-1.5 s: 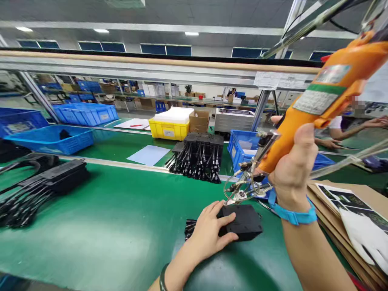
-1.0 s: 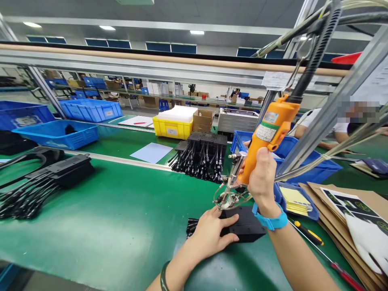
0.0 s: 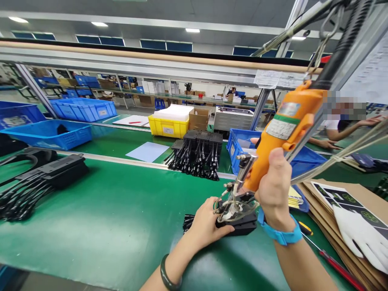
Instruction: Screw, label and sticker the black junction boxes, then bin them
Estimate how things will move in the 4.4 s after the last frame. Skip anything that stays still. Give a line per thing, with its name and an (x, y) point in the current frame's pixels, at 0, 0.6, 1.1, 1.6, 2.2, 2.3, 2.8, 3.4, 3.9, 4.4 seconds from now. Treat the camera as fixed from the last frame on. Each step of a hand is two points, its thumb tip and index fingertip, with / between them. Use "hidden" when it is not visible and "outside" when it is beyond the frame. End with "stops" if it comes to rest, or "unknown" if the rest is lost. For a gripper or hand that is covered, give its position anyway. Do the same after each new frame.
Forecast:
orange electric screwdriver: (279, 136) (270, 149) (331, 105) (290, 129) (286, 144) (287, 146) (340, 115) (300, 148) (312, 155) (290, 140)
black junction box with cables: (235, 218) (233, 221) (206, 188) (200, 191) stops
left hand: (233, 229)/(230, 209) (232, 226)/(234, 212) (201, 198)/(202, 182) (233, 241)/(232, 211) (222, 245)/(231, 213) (218, 240)/(231, 214) (232, 237)/(231, 207) (232, 225)/(232, 207) (233, 225)/(232, 206) (234, 226)/(231, 210)
right hand: (277, 147)/(255, 139) (259, 167)/(246, 154) (330, 115)/(297, 113) (287, 138)/(268, 133) (281, 156)/(263, 153) (281, 158)/(263, 156) (348, 125)/(305, 123) (296, 157)/(275, 153) (310, 164)/(284, 160) (289, 151)/(265, 143)

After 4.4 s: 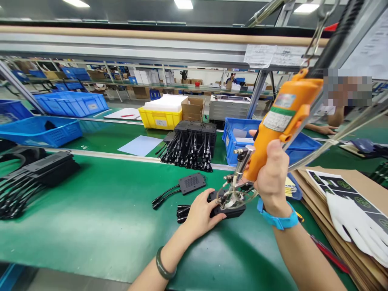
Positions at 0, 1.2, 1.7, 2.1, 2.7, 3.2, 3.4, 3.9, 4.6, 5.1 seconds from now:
orange electric screwdriver: (277, 126) (261, 116) (254, 133) (277, 97) (229, 128) (269, 110) (275, 113) (249, 139) (315, 114) (279, 113)
black junction box with cables: (226, 203) (226, 202) (227, 203) (226, 202) (225, 202) (226, 204) (227, 204) (224, 204) (197, 179) (193, 180)
left hand: (224, 216)/(222, 201) (221, 220)/(221, 199) (221, 220)/(221, 200) (220, 219)/(221, 199) (221, 220)/(221, 199) (221, 219)/(221, 200) (222, 219)/(220, 199) (223, 218)/(220, 198) (193, 192)/(192, 176) (188, 193)/(188, 176)
right hand: (275, 139)/(251, 132) (259, 126)/(241, 122) (250, 143)/(235, 143) (281, 115)/(250, 108) (226, 137)/(217, 139) (272, 120)/(243, 118) (289, 116)/(251, 117) (245, 153)/(227, 149) (328, 117)/(283, 115) (274, 121)/(259, 120)

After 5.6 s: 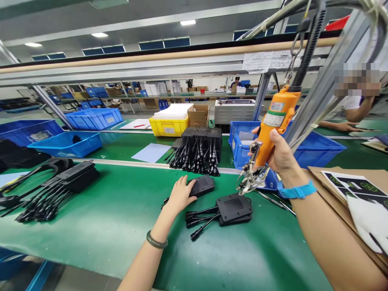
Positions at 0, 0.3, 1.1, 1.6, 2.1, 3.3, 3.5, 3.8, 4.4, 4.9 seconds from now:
orange electric screwdriver: (273, 125) (273, 124) (269, 130) (265, 135) (266, 135) (263, 136) (271, 125) (269, 110) (246, 118) (246, 118)
left hand: (196, 196)/(199, 182) (229, 228)/(226, 201) (225, 225)/(229, 206) (226, 228)/(228, 207) (198, 233)/(203, 194) (236, 219)/(238, 207) (231, 220)/(233, 209) stops
right hand: (272, 129)/(255, 132) (275, 125)/(255, 129) (269, 132)/(251, 135) (248, 142)/(250, 140) (249, 143)/(250, 141) (249, 144)/(249, 138) (257, 131)/(256, 128) (253, 120)/(253, 117) (264, 203)/(262, 206) (264, 204)/(261, 207)

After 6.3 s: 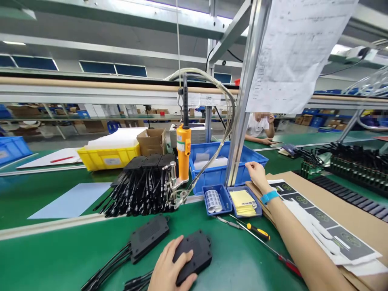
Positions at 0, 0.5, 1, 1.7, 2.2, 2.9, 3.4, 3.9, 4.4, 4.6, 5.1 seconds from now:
orange electric screwdriver: (183, 151) (183, 151) (182, 155) (193, 164) (188, 166) (201, 163) (195, 172) (197, 177) (212, 150) (208, 170) (206, 177)
right hand: (242, 163)/(244, 165) (241, 150)/(242, 150) (179, 169)/(178, 169) (209, 159)/(189, 163) (195, 165)/(186, 167) (205, 163)/(198, 160) (201, 172)/(195, 169) (201, 180)/(196, 180) (220, 155)/(205, 152) (214, 169)/(203, 166) (212, 179)/(203, 176)

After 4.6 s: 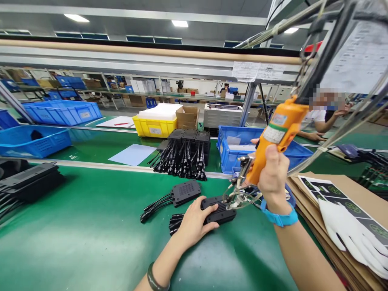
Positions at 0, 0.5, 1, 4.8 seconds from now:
orange electric screwdriver: (274, 139) (268, 148) (272, 160) (238, 151)
right hand: (273, 143)/(254, 141) (265, 153)/(250, 150) (265, 168)/(251, 165) (228, 164)/(228, 154)

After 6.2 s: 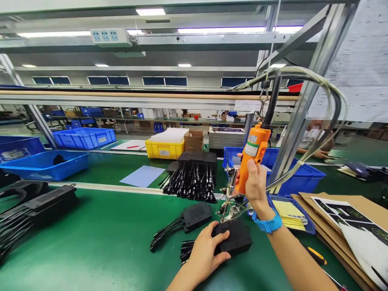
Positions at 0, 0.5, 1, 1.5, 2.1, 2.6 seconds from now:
orange electric screwdriver: (252, 156) (248, 161) (248, 161) (246, 163) (243, 146) (227, 165)
right hand: (251, 158)/(239, 155) (245, 165)/(236, 164) (244, 165)/(234, 165) (242, 171)/(233, 173) (242, 154)/(229, 152) (223, 171)/(217, 172)

